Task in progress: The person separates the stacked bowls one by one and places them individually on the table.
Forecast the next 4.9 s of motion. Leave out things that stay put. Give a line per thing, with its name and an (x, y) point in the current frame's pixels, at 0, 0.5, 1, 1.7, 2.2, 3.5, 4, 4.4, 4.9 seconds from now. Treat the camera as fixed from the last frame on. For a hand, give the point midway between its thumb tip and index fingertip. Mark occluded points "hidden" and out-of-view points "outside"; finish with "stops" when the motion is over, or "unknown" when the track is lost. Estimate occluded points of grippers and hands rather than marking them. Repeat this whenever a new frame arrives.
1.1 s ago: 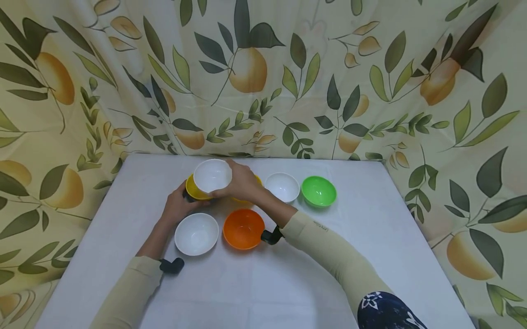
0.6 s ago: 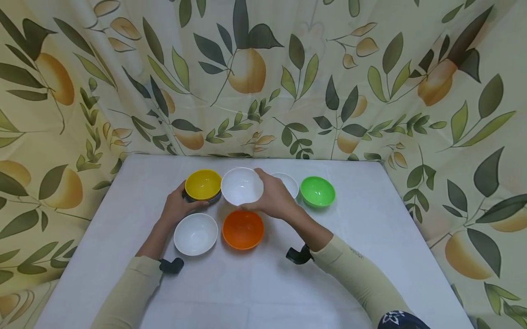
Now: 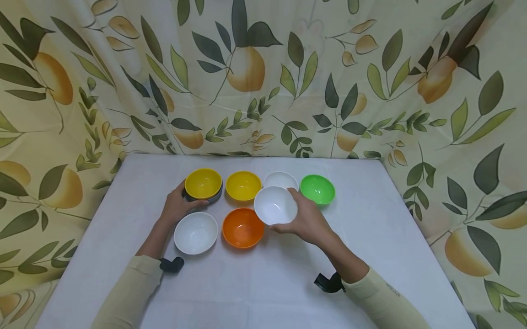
white bowl: (275, 207) (286, 222) (284, 223) stops
right hand: (284, 209) (294, 225) (294, 226) (296, 225) (298, 215) (225, 179) (215, 183) (216, 189) (216, 189)

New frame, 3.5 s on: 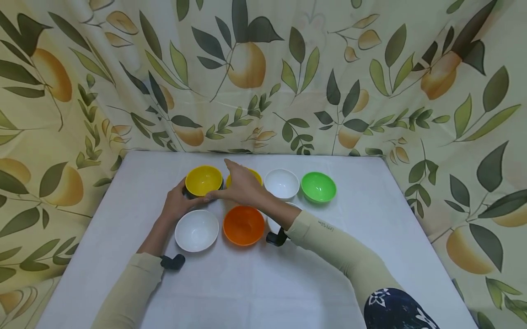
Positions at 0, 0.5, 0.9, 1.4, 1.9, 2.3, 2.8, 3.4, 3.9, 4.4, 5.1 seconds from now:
yellow bowl: (203, 181) (202, 181) (202, 181) (201, 180) (201, 178) (214, 180) (244, 186) (304, 194) (332, 213) (330, 222) (328, 222)
right hand: (226, 177) (216, 181) (216, 186) (216, 186) (216, 183) (229, 184) (257, 190) (314, 196) (341, 217) (341, 227) (342, 225)

